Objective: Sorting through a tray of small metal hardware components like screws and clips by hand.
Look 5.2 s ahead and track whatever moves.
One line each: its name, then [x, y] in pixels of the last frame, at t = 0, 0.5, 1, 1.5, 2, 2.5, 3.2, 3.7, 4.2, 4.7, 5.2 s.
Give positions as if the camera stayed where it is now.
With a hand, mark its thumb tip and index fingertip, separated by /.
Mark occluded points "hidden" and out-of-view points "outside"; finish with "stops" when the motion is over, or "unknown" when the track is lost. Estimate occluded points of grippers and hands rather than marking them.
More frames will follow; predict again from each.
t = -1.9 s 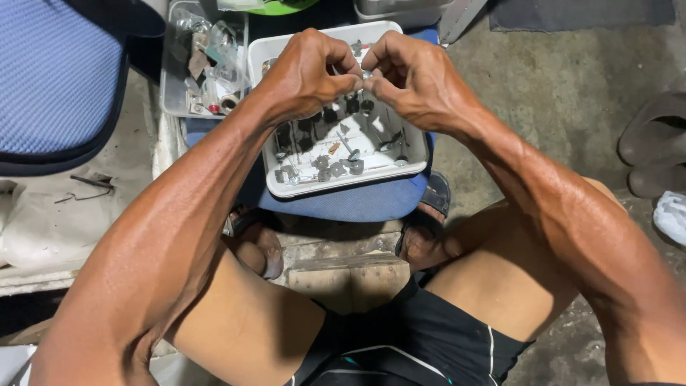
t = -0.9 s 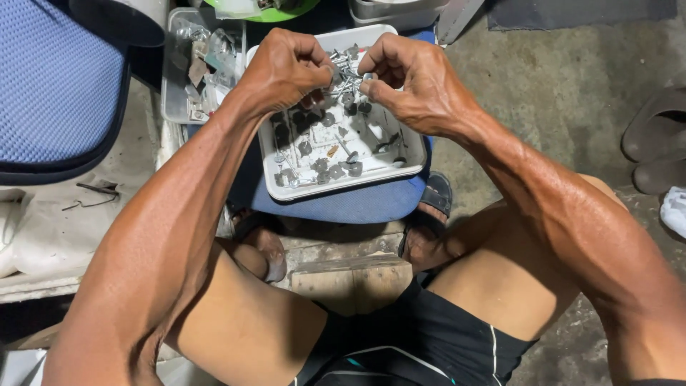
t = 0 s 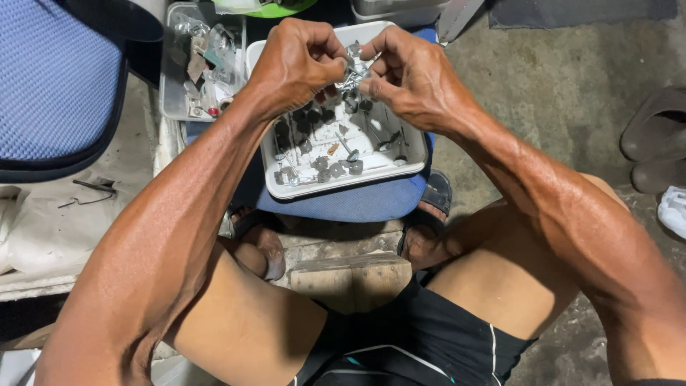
silver roofing nail: [359, 77] [384, 140] hidden hidden hidden hidden hidden hidden hidden hidden hidden
left hand: [343, 63]/[342, 72] [334, 84]/[333, 88] [337, 71]/[342, 81] [340, 103]/[344, 102] [342, 107]/[348, 104] [358, 79]/[353, 72] [376, 74]/[377, 75] [302, 97]/[310, 106] [319, 109]/[329, 111] [333, 87]/[333, 85] [340, 91]/[341, 91]
right hand: [362, 85]/[366, 63] [394, 129]/[401, 113] [385, 81]/[379, 44] [385, 66]/[394, 72] [380, 74]/[387, 81] [382, 87]/[380, 85] [380, 86]/[397, 82] [398, 85]/[379, 77] [380, 80]/[379, 77] [371, 104]/[364, 108] [364, 108]/[363, 111]

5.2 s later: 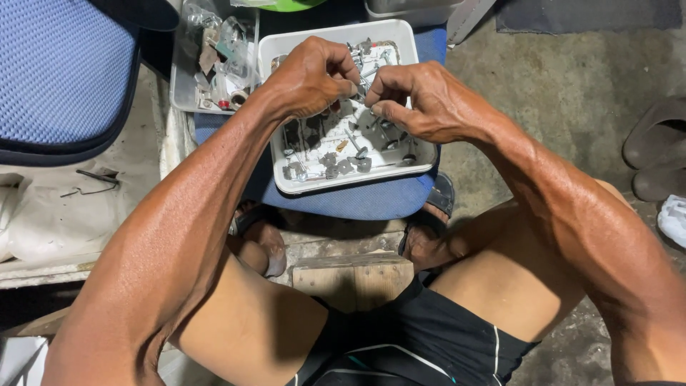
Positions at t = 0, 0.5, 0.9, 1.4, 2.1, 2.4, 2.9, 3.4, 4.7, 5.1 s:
silver roofing nail: [362, 94] [376, 87] hidden hidden hidden hidden hidden hidden hidden hidden
silver roofing nail: hidden hidden hidden hidden [360, 98] [356, 92] [364, 78] hidden hidden hidden
left hand: [352, 88]/[353, 89] [367, 75]/[368, 76] [300, 94]/[314, 101] [310, 97]/[308, 99] [329, 84]/[333, 80] [344, 79]/[341, 75] [359, 81]/[359, 77] [336, 124]/[339, 127] [320, 122]/[315, 121] [332, 92]/[332, 93]
right hand: [377, 105]/[376, 109] [389, 92]/[397, 96] [380, 89]/[362, 85] [369, 90]/[371, 91] [371, 99]/[368, 100] [371, 96]/[369, 100] [368, 80]/[372, 68] [389, 99]/[394, 101] [387, 91]/[389, 97] [382, 106]/[385, 110]

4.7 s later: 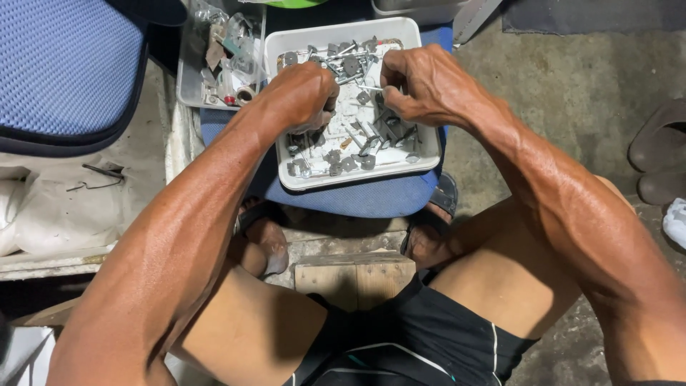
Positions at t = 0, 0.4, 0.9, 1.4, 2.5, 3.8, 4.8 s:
silver roofing nail: [371, 88] [368, 98] [367, 87] [370, 68] [367, 61] hidden hidden
left hand: [325, 119]/[320, 117] [337, 89]/[337, 89] [342, 83]/[346, 81] [356, 68]/[348, 64] [353, 57]/[353, 54] [326, 92]/[337, 89] [358, 96]/[358, 94]
right hand: [393, 88]/[394, 94] [387, 103]/[390, 107] [387, 88]/[386, 98] [391, 67]/[399, 80] [391, 61]/[391, 69] [395, 127]/[407, 116] [393, 55]/[399, 55]

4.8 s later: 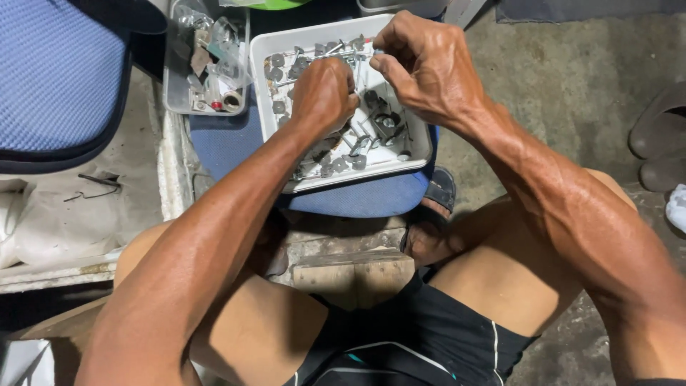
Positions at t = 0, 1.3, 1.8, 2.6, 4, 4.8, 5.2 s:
silver roofing nail: [372, 55] [362, 77] hidden hidden hidden hidden hidden
left hand: [347, 95]/[347, 93] [353, 70]/[357, 64] [281, 88]/[294, 97] [304, 68]/[305, 60] [301, 98]/[309, 96] [305, 50]/[307, 56] [301, 47]/[301, 50]
right hand: [376, 53]/[382, 53] [371, 81]/[378, 82] [358, 72]/[341, 60] [337, 83]/[335, 84] [345, 84]/[346, 78] [346, 78]/[344, 74] [349, 56]/[347, 62]

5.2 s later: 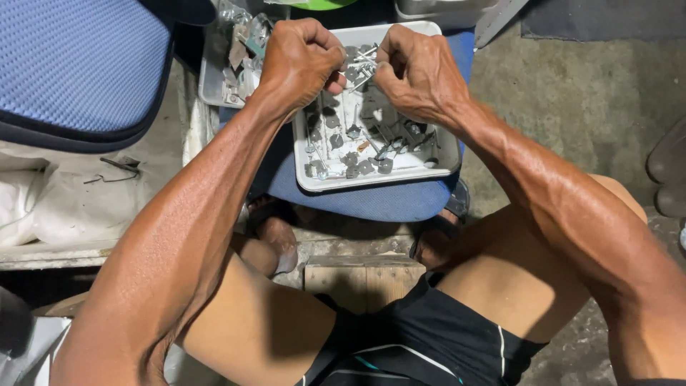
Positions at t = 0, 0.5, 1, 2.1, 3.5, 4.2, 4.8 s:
silver roofing nail: [367, 65] [366, 68] [367, 39] hidden hidden hidden hidden
silver roofing nail: hidden hidden hidden [388, 86] [388, 42] hidden hidden
left hand: [341, 50]/[341, 53] [351, 62]/[352, 58] [362, 35]/[360, 36] [362, 91]/[356, 90] [384, 42]/[382, 45] [328, 71]/[344, 85] [361, 86]/[352, 79]
right hand: [388, 63]/[385, 69] [387, 75]/[383, 79] [365, 38]/[377, 13] [410, 88]/[412, 89] [387, 49]/[395, 41] [389, 85]/[381, 82] [412, 61]/[404, 61]

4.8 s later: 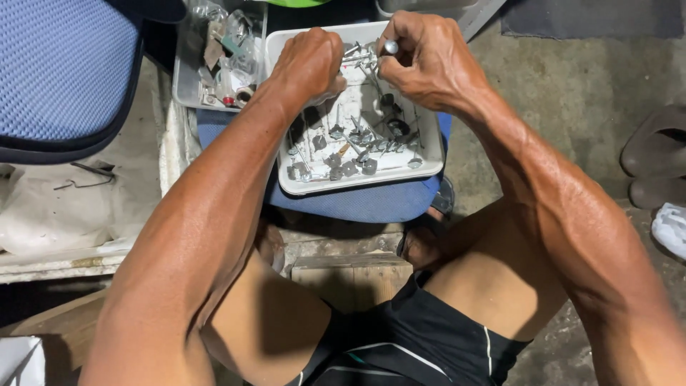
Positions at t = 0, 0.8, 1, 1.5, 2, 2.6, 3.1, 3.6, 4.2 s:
silver roofing nail: [389, 48] [377, 46] [370, 51] [357, 47] [360, 49] [364, 42] hidden hidden hidden
left hand: [342, 83]/[332, 76] [353, 58]/[353, 58] [350, 57]/[347, 59] [343, 48]/[345, 51] [346, 48]/[351, 52] [352, 35]/[355, 39] [302, 52]/[321, 59] [300, 53]/[319, 63] [307, 56]/[320, 61]
right hand: [391, 58]/[383, 58] [374, 50]/[374, 52] [372, 55]/[366, 57] [363, 50]/[359, 15] [361, 51]/[362, 50] [362, 46]/[352, 50] [387, 107]/[394, 106] [377, 77]/[373, 69] [382, 67]/[378, 69]

